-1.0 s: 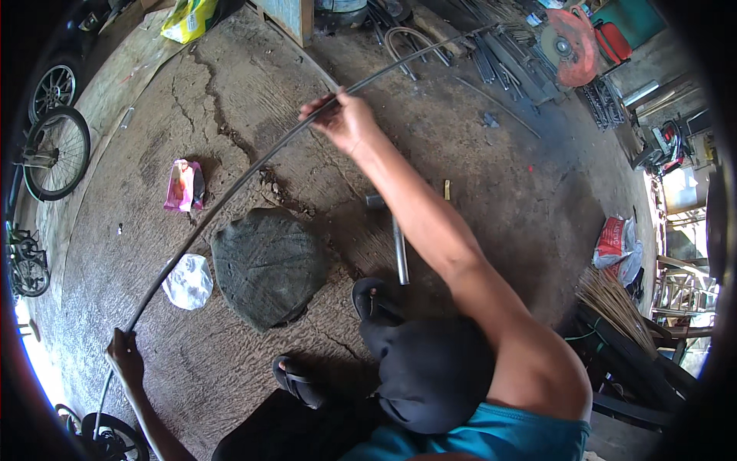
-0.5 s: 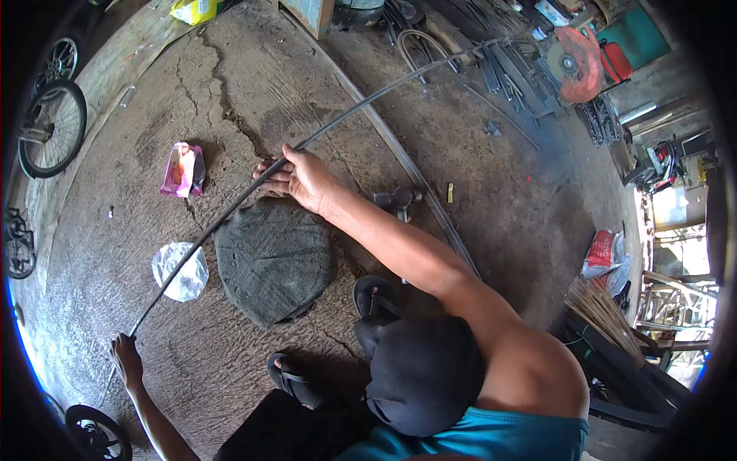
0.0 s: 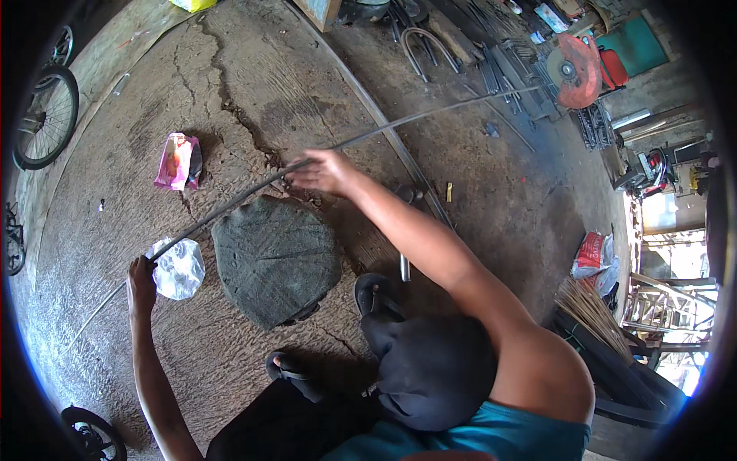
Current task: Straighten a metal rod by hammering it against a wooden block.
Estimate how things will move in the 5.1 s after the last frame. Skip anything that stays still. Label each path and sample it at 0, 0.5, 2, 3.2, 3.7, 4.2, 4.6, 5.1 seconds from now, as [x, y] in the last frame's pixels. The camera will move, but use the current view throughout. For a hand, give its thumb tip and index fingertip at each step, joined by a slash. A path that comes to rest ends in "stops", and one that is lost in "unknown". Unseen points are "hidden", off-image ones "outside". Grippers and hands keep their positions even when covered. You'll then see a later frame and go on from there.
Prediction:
long thin metal rod: [282, 173] [295, 187] [281, 187] [281, 187] [281, 187] hidden hidden hidden
dark green cloth-covered stool: [276, 260] [276, 260] [279, 260] [283, 264] [571, 89] hidden outside outside
metal-handled hammer: [405, 210] [405, 210] [402, 217] [387, 56] [387, 56] hidden hidden hidden
left hand: [151, 264]/[148, 267] [137, 298]/[137, 298] [231, 272]/[217, 251] [223, 258]/[246, 256] outside unknown
right hand: [306, 149]/[296, 159] [331, 159]/[323, 174] [396, 227]/[409, 218] [320, 208]/[302, 215] [611, 68]/[581, 68] unknown

